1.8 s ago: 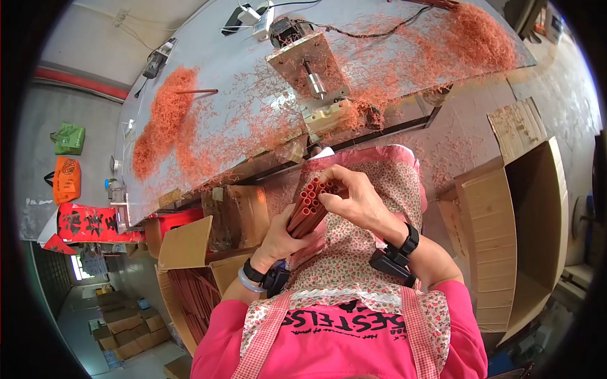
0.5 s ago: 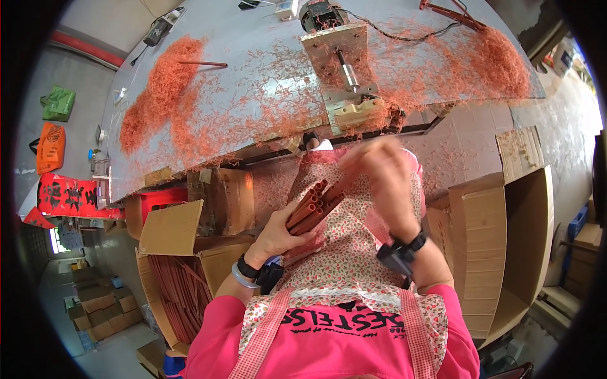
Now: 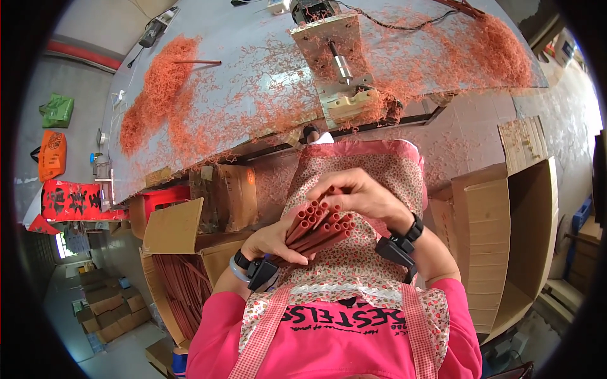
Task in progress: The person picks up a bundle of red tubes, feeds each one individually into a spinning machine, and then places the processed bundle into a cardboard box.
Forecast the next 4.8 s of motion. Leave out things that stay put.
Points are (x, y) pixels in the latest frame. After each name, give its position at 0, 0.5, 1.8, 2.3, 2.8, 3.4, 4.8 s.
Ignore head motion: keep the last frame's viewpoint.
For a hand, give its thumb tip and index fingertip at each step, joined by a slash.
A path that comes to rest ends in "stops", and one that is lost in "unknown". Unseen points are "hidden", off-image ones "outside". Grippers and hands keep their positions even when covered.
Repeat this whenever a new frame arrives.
bundle of red tubes: (318, 230) (322, 228) (302, 149) (306, 150) (309, 158) (324, 166) (319, 184)
left hand: (310, 262)/(330, 225) (315, 266)/(334, 241) (332, 171)/(333, 158) (331, 167)/(327, 158) (333, 176)/(330, 165) (339, 195)/(334, 170) (336, 204)/(333, 183)
right hand: (323, 201)/(312, 194) (320, 207)/(310, 205) (344, 184)/(340, 186) (368, 155)/(355, 151) (361, 163)/(354, 155) (338, 196)/(336, 165) (337, 183)/(326, 169)

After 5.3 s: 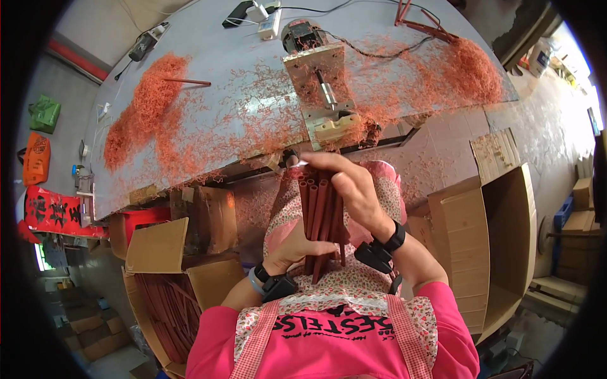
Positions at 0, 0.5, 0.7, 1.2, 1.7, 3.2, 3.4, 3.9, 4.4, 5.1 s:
bundle of red tubes: (322, 213) (301, 214) (300, 217) (303, 218) (287, 215) (291, 221) (293, 219) (291, 223) (309, 223) (300, 224)
left hand: (336, 243)/(340, 216) (305, 231)/(302, 212) (307, 236)/(303, 218) (308, 237)/(303, 215) (289, 233)/(282, 212) (292, 233)/(284, 216) (292, 235)/(284, 218) (302, 243)/(296, 221) (320, 249)/(318, 221) (306, 238)/(298, 217)
right hand: (341, 173)/(314, 145) (319, 178)/(288, 200) (316, 180)/(287, 203) (312, 181)/(288, 198) (314, 208)/(304, 200) (328, 206)/(327, 201) (329, 205)/(325, 198) (311, 234)/(304, 213) (352, 228)/(319, 182) (317, 244)/(302, 196)

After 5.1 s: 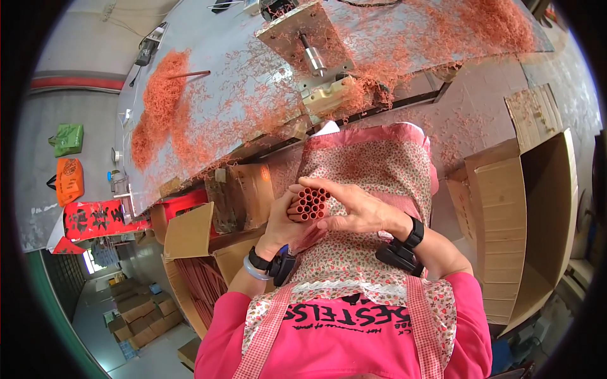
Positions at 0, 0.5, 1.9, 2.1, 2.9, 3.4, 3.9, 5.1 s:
bundle of red tubes: (308, 205) (312, 208) (291, 204) (292, 203) (237, 192) (237, 188) (398, 165) hidden
left hand: (321, 217)/(312, 195) (323, 218)/(314, 193) (288, 196)/(286, 183) (288, 195)/(286, 183) (228, 180)/(230, 171) (214, 171)/(218, 167) (429, 207)/(422, 150) (321, 215)/(318, 197)
right hand: (321, 228)/(304, 177) (327, 227)/(308, 184) (341, 256)/(358, 253) (340, 254)/(360, 253) (398, 192)/(393, 212) (394, 176)/(389, 188) (382, 231)/(387, 170) (545, 199)/(545, 190)

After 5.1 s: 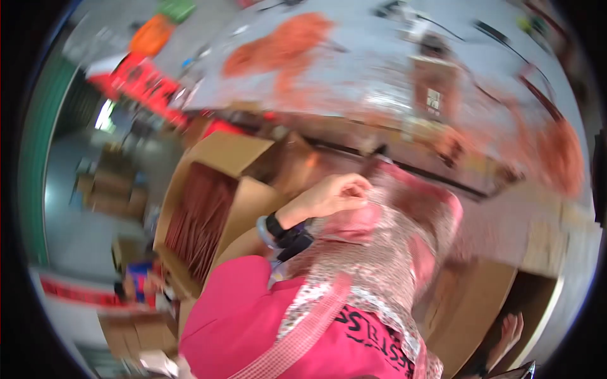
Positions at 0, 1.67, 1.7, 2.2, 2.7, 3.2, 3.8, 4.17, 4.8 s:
bundle of red tubes: hidden (175, 184) (176, 174) (361, 202) (391, 165) (382, 182) (387, 172) (395, 160) (384, 183)
left hand: (362, 205)/(368, 191) (185, 195)/(182, 187) (188, 186)/(185, 178) (370, 216)/(393, 206) (409, 161)/(411, 150) (394, 176)/(403, 171) (401, 174)/(405, 166) (411, 161)/(415, 151) (397, 185)/(407, 175)
right hand: (517, 318)/(521, 312) (412, 223)/(413, 214) (410, 223)/(411, 213) (367, 138)/(366, 121) (400, 191)/(405, 182) (426, 169)/(414, 166) (428, 165)/(416, 161) (414, 187)/(412, 187) (418, 184)/(414, 179)

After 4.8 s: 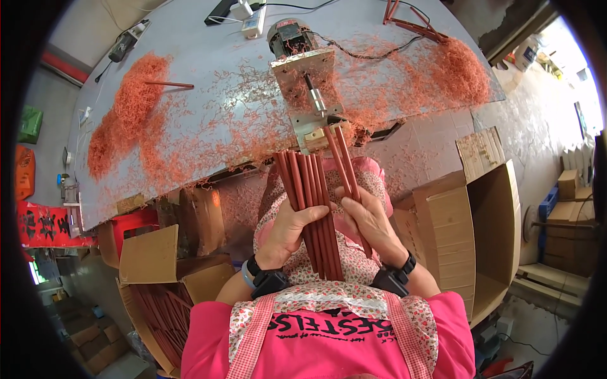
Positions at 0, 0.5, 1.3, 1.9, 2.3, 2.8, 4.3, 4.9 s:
bundle of red tubes: (311, 210) (304, 195) (315, 179) (308, 188) (312, 175) (304, 175) (316, 174) (316, 175)
bunch of red tubes: (348, 182) (348, 176) (355, 185) (352, 176) (363, 187) (352, 188) (371, 185) (366, 182)
left hand: (325, 207)/(326, 189) (321, 193)/(317, 177) (337, 175)/(329, 162) (328, 183)/(321, 174) (336, 170)/(332, 164) (330, 169)/(325, 162) (339, 174)/(334, 165) (335, 170)/(335, 162)
right hand: (344, 194)/(335, 189) (343, 190)/(335, 184) (344, 205)/(343, 189) (343, 197)/(340, 185) (346, 207)/(344, 194) (339, 210)/(341, 202) (350, 220)/(348, 204) (344, 219)/(343, 200)

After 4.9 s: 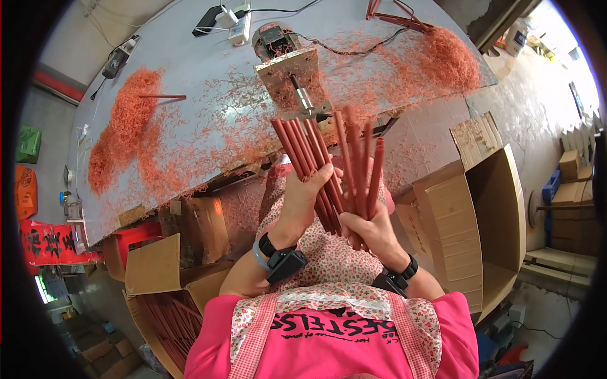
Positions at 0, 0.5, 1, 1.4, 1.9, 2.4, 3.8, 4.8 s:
bundle of red tubes: (310, 173) (311, 198) (302, 177) (307, 189) (317, 192) (309, 198) (311, 165) (314, 174)
bunch of red tubes: (360, 176) (362, 173) (363, 173) (351, 170) (359, 173) (356, 174) (354, 170) (350, 185)
left hand: (328, 166)/(328, 159) (328, 194)/(328, 185) (323, 170)/(323, 163) (324, 178)/(324, 170) (329, 183)/(333, 179) (328, 194)/(331, 190) (329, 158)/(330, 153) (333, 161)/(336, 169)
right hand: (341, 215)/(339, 196) (345, 206)/(341, 193) (341, 208)/(339, 199) (344, 202)/(342, 191) (343, 211)/(341, 197) (345, 214)/(342, 201) (345, 210)/(343, 198) (338, 231)/(339, 204)

